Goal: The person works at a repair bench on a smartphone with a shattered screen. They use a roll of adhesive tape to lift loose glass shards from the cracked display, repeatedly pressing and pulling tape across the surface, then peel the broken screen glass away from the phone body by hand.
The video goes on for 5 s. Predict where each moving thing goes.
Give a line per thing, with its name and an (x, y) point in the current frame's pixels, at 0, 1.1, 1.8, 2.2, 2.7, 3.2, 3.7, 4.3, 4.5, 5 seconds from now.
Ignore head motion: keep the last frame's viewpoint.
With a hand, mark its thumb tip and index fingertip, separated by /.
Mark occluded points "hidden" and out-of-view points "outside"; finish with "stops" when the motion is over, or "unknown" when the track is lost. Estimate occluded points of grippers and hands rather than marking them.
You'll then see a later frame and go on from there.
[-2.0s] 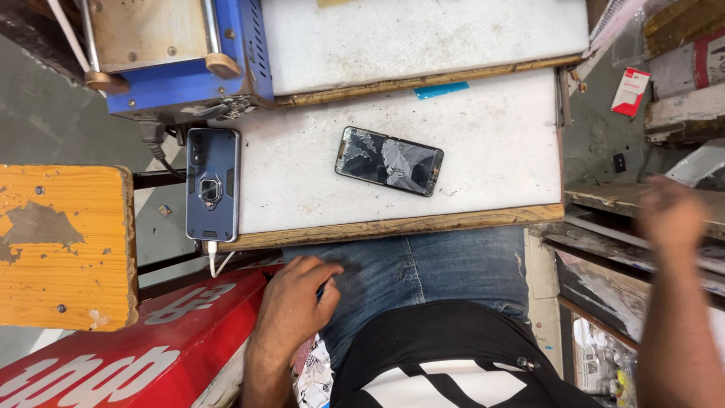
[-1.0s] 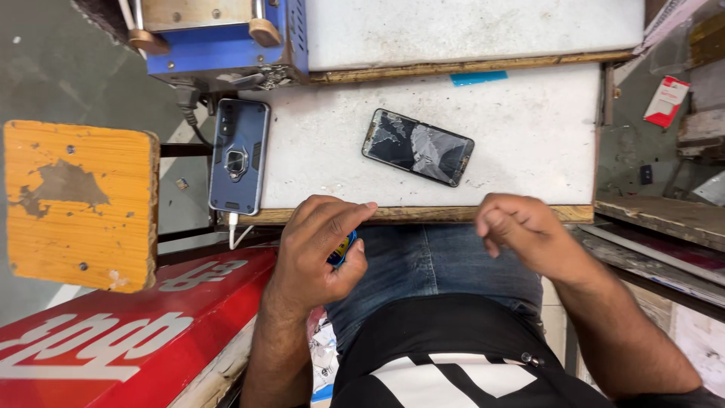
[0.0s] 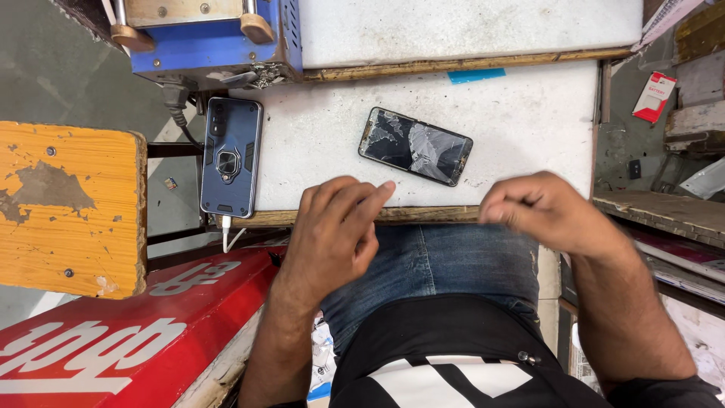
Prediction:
smartphone with shattered screen: (416, 146) (416, 146) (414, 148) (410, 149) (401, 146) stops
small blue spool with yellow label: hidden (353, 187) hidden hidden hidden (352, 170) (352, 170) (352, 170) (355, 169) (362, 168)
left hand: (369, 225)/(390, 186) (376, 199)/(360, 170) (392, 185)/(388, 162) (376, 193)/(379, 176) (364, 182)/(359, 156) (435, 203)/(430, 134) (437, 205)/(430, 136) (439, 203)/(432, 133) (416, 191)/(402, 131) (370, 172)/(368, 150)
right hand: (487, 209)/(482, 219) (414, 122)/(437, 112) (465, 173)/(480, 139) (463, 175)/(474, 136) (447, 177)/(473, 145) (467, 174)/(481, 168) (474, 217)/(488, 212) (466, 277)/(475, 276) (504, 214)/(514, 230) (421, 196)/(445, 133)

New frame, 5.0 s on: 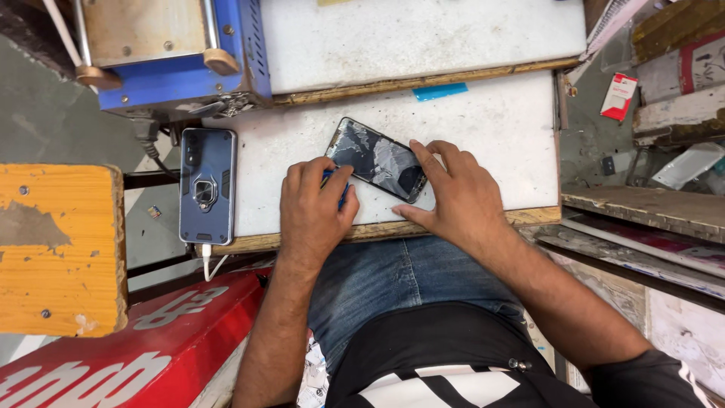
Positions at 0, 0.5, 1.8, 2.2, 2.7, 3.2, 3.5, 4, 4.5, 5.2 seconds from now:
small blue spool with yellow label: (332, 188) (314, 200) (313, 188) (313, 188) (313, 188) (313, 188) (313, 188) (330, 193) (303, 237) (259, 207)
left hand: (350, 188)/(347, 167) (329, 201)/(325, 182) (420, 206)/(405, 145) (420, 204)/(405, 146) (423, 204)/(408, 142) (423, 205)/(408, 144) (424, 205)/(409, 142) (356, 193)/(345, 171) (323, 240)/(314, 220) (278, 210)/(264, 184)
right hand: (402, 207)/(420, 145) (401, 201)/(423, 146) (489, 200)/(519, 231) (516, 204)/(529, 229) (452, 171)/(483, 188) (484, 235)/(507, 267) (484, 255)/(505, 281) (405, 199)/(431, 139) stops

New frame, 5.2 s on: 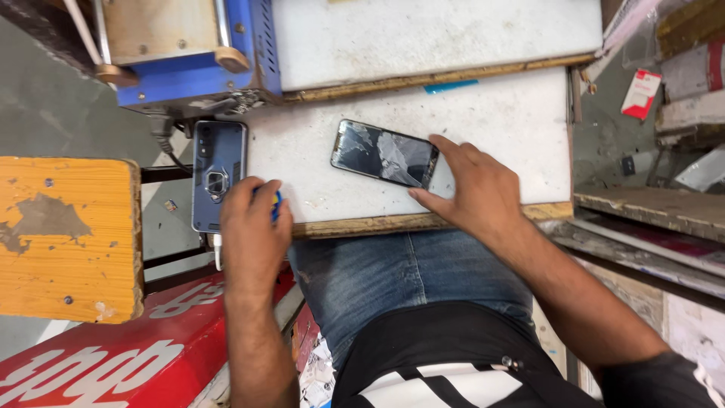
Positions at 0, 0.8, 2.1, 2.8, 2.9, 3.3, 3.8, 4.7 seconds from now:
left hand: (288, 205)/(274, 180) (425, 201)/(410, 138) (428, 205)/(411, 140) (421, 172)/(430, 172) (425, 171)/(429, 169) (420, 167)/(427, 159) (427, 175)/(436, 162) (423, 168)/(427, 162)
right hand: (416, 193)/(440, 139) (484, 218)/(510, 246) (454, 196)/(475, 220) (464, 182)/(479, 200) (464, 177)/(479, 200) (465, 173)/(482, 197) (474, 166)/(486, 183) (468, 173)/(486, 191)

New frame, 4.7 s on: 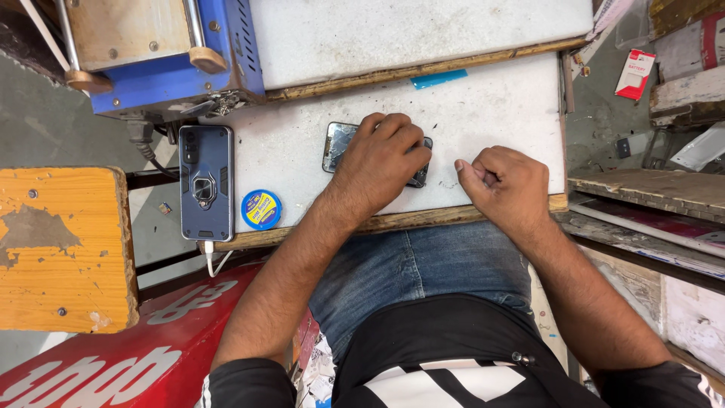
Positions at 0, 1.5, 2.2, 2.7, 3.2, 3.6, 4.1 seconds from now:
small blue spool with yellow label: (262, 210) (262, 210) (262, 210) (262, 210) (283, 202) (299, 196) (303, 263)
left hand: (416, 161)/(420, 155) (410, 198)/(408, 136) (413, 201)/(405, 139) (413, 200)/(405, 140) (361, 195)/(343, 147) (324, 202)/(325, 188) (327, 275)/(330, 254)
right hand: (462, 164)/(481, 181) (482, 161)/(474, 190) (463, 188)/(486, 200) (493, 249)/(507, 260) (490, 222)/(504, 200) (413, 190)/(434, 130) (412, 189)/(438, 134)

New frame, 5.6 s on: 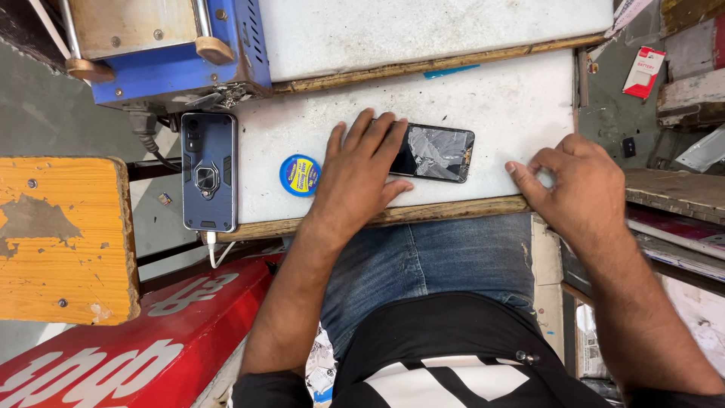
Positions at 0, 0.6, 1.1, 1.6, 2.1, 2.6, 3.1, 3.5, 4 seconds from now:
smartphone with shattered screen: (419, 151) (417, 153) (435, 152) (541, 158) (515, 165) (406, 161) stops
small blue spool with yellow label: (300, 176) (300, 176) (300, 176) (300, 176) (300, 176) (300, 176) (327, 193) (294, 226) (331, 227)
left hand: (411, 190)/(401, 121) (407, 191)/(395, 124) (435, 190)/(435, 121) (534, 202)/(566, 132) (485, 208)/(499, 147) (312, 166)/(287, 126) (336, 190)/(324, 176) (304, 220)/(282, 209) (335, 225)/(333, 203)
right hand: (513, 169)/(536, 169) (641, 185)/(649, 193) (597, 161)/(608, 130) (598, 172)/(614, 140) (562, 164)/(561, 138) (465, 180)/(464, 136) (409, 200)/(410, 143) (421, 201)/(414, 222) (512, 96)/(498, 127)

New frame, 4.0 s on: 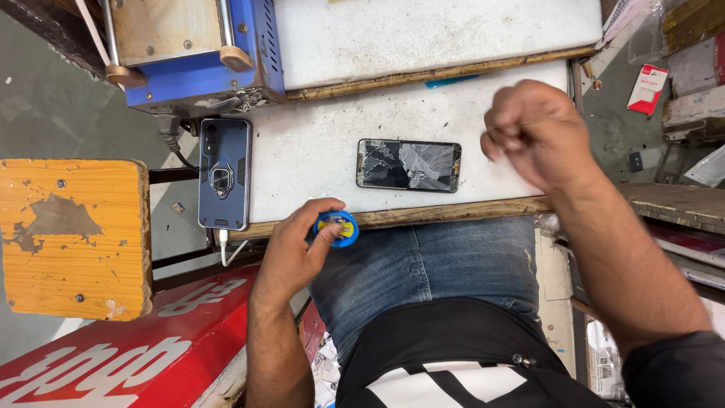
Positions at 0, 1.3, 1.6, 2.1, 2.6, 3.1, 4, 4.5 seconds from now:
smartphone with shattered screen: (409, 165) (416, 158) (387, 134) (387, 132) (393, 132) stops
small blue spool with yellow label: (336, 228) (380, 213) (368, 194) (332, 200) (310, 165) (323, 165) hidden hidden
left hand: (340, 227)/(339, 206) (393, 213)/(387, 192) (381, 209)/(382, 191) (347, 201)/(343, 179) (331, 177)/(329, 155) (430, 180)/(427, 134) (369, 200)/(372, 175) (384, 240)/(386, 214)
right hand: (510, 103)/(497, 133) (462, 198)/(482, 147) (406, 194)/(441, 156) (411, 184)/(450, 162) (430, 181)/(470, 166) (481, 183)/(496, 189) (413, 190)/(419, 148) (413, 188)/(427, 146)

